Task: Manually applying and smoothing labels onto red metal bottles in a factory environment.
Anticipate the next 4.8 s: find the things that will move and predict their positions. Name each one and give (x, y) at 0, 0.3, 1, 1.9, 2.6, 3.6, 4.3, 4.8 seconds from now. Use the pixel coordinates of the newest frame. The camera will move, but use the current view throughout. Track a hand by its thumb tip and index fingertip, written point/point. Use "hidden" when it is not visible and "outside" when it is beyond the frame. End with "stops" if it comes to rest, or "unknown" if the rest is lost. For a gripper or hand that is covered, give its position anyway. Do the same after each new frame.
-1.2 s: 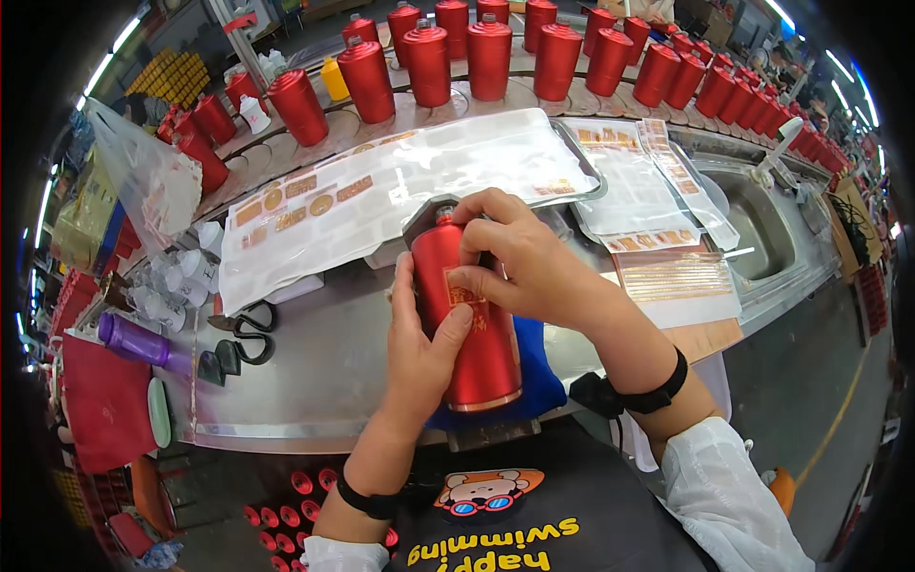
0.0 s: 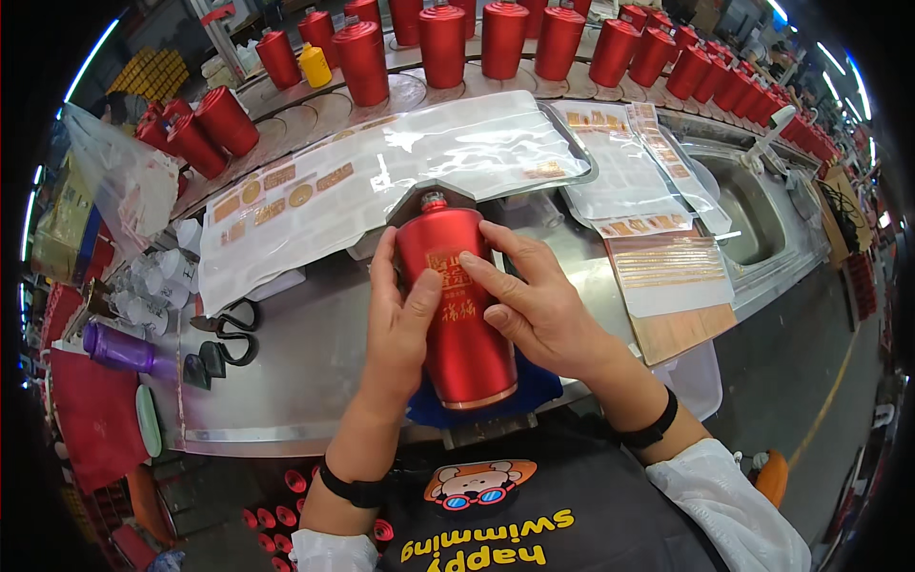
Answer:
right hand: (483, 313)/(466, 260) (480, 313)/(463, 262) (515, 340)/(502, 302) (508, 333)/(502, 315) stops

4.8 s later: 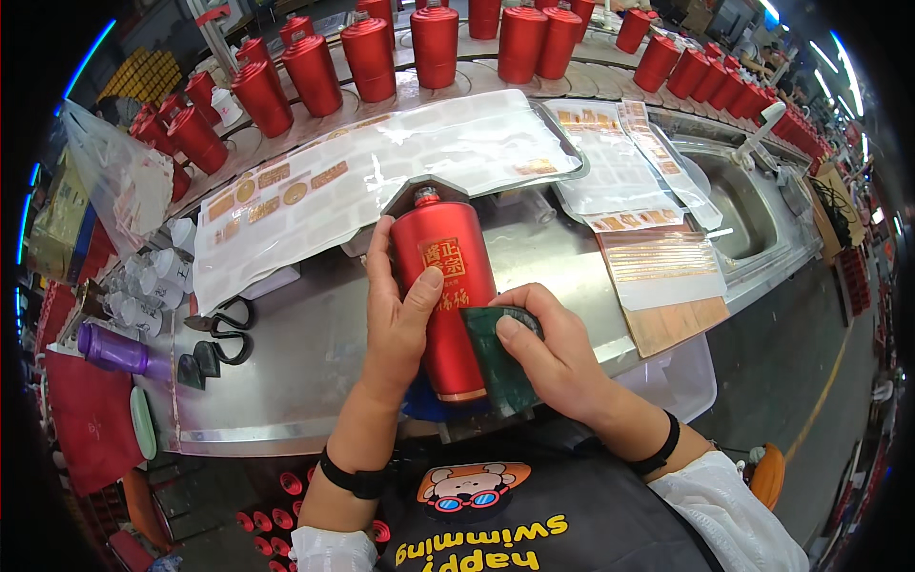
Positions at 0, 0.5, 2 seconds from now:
right hand: (502, 323)/(497, 307) (502, 321)/(497, 304) (498, 315)/(457, 272)

